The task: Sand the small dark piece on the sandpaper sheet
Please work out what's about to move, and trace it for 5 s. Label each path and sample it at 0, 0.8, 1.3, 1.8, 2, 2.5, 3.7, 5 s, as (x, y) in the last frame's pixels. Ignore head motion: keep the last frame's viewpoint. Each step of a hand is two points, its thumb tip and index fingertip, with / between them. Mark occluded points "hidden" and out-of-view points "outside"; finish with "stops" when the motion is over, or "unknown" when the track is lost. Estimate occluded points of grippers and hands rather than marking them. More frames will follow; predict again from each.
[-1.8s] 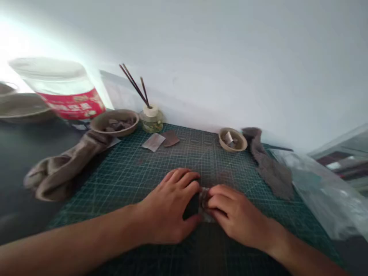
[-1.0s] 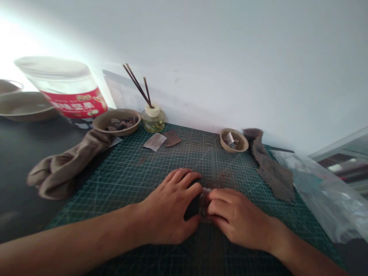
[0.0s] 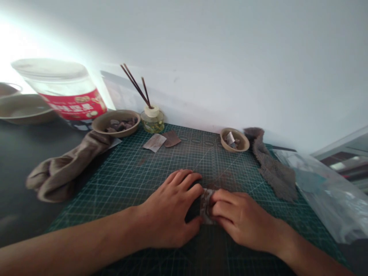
small dark flat piece: (210, 209) (221, 197) (212, 194) (217, 194) (218, 194) (210, 194) (215, 188) (233, 197)
right hand: (221, 207)/(219, 214) (220, 205)/(221, 212) (221, 200)/(220, 206) (221, 210)/(222, 217) (219, 203)/(220, 210) (218, 202)/(219, 209) (220, 199)/(222, 206) (233, 201)/(232, 194)

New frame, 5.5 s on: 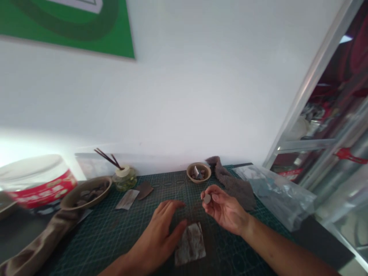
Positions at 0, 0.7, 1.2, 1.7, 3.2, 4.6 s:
small dark flat piece: (208, 199) (201, 211) (199, 216) (198, 220) (200, 216) (198, 212)
left hand: (182, 220)/(187, 207) (193, 215)/(200, 212) (196, 223)/(200, 212) (202, 226)/(205, 218) (197, 224)/(202, 212) (198, 215)/(198, 209)
right hand: (212, 197)/(209, 194) (205, 213)/(206, 205) (205, 216)/(202, 205) (204, 219)/(197, 207) (206, 216)/(198, 200) (200, 208)/(199, 213)

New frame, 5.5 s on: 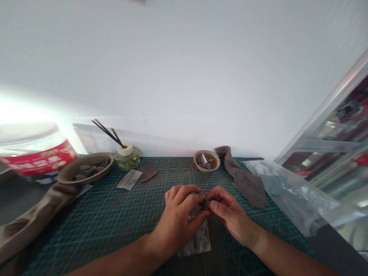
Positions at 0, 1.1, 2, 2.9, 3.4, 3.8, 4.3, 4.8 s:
small dark flat piece: (206, 203) (192, 233) (186, 229) (192, 223) (194, 220) (195, 218) (196, 215) (199, 222)
left hand: (203, 209)/(205, 202) (176, 238)/(187, 222) (175, 253)/(179, 235) (175, 255)/(182, 233) stops
right hand: (211, 204)/(208, 201) (195, 241)/(193, 237) (191, 235)/(191, 240) (194, 248)/(201, 255) (196, 230)/(202, 237) (196, 242)/(203, 248) (199, 227)/(204, 235) (197, 239)/(201, 246)

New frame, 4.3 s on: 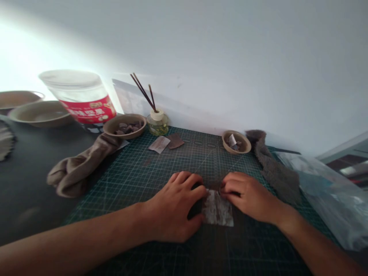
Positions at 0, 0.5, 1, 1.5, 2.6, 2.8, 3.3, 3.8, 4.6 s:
small dark flat piece: (221, 191) (223, 198) (226, 205) (217, 207) (224, 196) (216, 198) (218, 195) (220, 191) hidden
right hand: (223, 203)/(228, 211) (220, 212)/(225, 219) (224, 212)/(230, 220) (220, 212)/(224, 220) (223, 204)/(226, 211) (222, 205)/(224, 211) (220, 219)/(224, 224) (221, 203)/(226, 210) (222, 213)/(225, 221)

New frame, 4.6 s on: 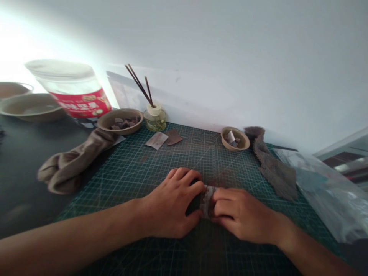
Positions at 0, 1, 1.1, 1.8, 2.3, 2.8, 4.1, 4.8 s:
small dark flat piece: hidden (213, 195) (220, 188) (219, 187) (218, 186) (209, 199) (213, 190) (235, 173)
left hand: (196, 213)/(203, 195) (197, 213)/(203, 195) (199, 212)/(203, 194) (197, 214)/(203, 197) (199, 213)/(203, 195) (197, 214)/(201, 197) (200, 211)/(206, 190) (231, 179)/(232, 173)
right hand: (218, 207)/(222, 214) (218, 198)/(221, 205) (220, 196)/(223, 204) (218, 208)/(221, 217) (219, 196)/(222, 204) (217, 199)/(219, 205) (214, 195)/(215, 199) (245, 176)/(244, 177)

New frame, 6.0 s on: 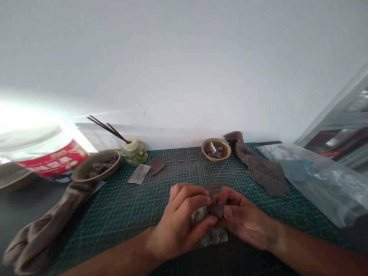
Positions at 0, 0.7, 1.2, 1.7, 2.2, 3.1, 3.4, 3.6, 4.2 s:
left hand: (209, 213)/(210, 205) (206, 219)/(215, 203) (206, 214)/(213, 203) (213, 214)/(215, 206) (208, 214)/(213, 206) (203, 208)/(213, 209) (204, 206)/(212, 206) (205, 208)/(214, 207) (208, 209)/(203, 215)
right hand: (226, 214)/(223, 207) (225, 210)/(219, 204) (223, 207)/(216, 204) (219, 208)/(217, 214) (224, 202)/(216, 211) (223, 206)/(218, 208) (219, 207)/(219, 212) (219, 207)/(219, 212) (216, 203)/(214, 205)

